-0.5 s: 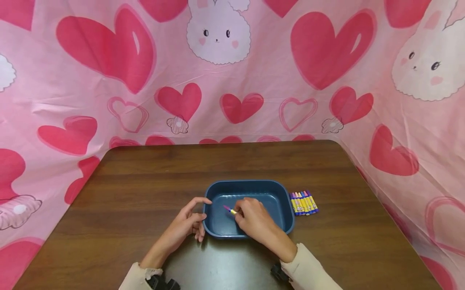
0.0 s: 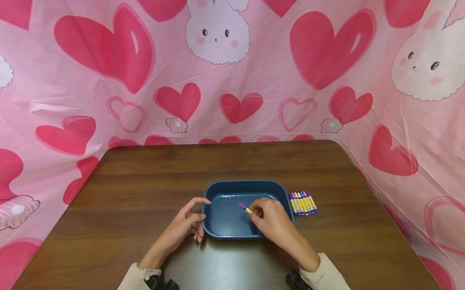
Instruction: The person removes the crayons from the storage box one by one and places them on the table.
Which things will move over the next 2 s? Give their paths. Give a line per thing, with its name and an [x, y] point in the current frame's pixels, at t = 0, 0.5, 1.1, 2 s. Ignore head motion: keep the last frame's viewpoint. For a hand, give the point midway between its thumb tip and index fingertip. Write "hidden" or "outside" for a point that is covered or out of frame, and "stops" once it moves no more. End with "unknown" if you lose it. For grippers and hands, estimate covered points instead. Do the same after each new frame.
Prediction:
purple crayon with yellow wrapper: [247, 209] [265, 204] [297, 190] [316, 196]
right hand: [250, 216] [267, 212] [301, 195] [320, 199]

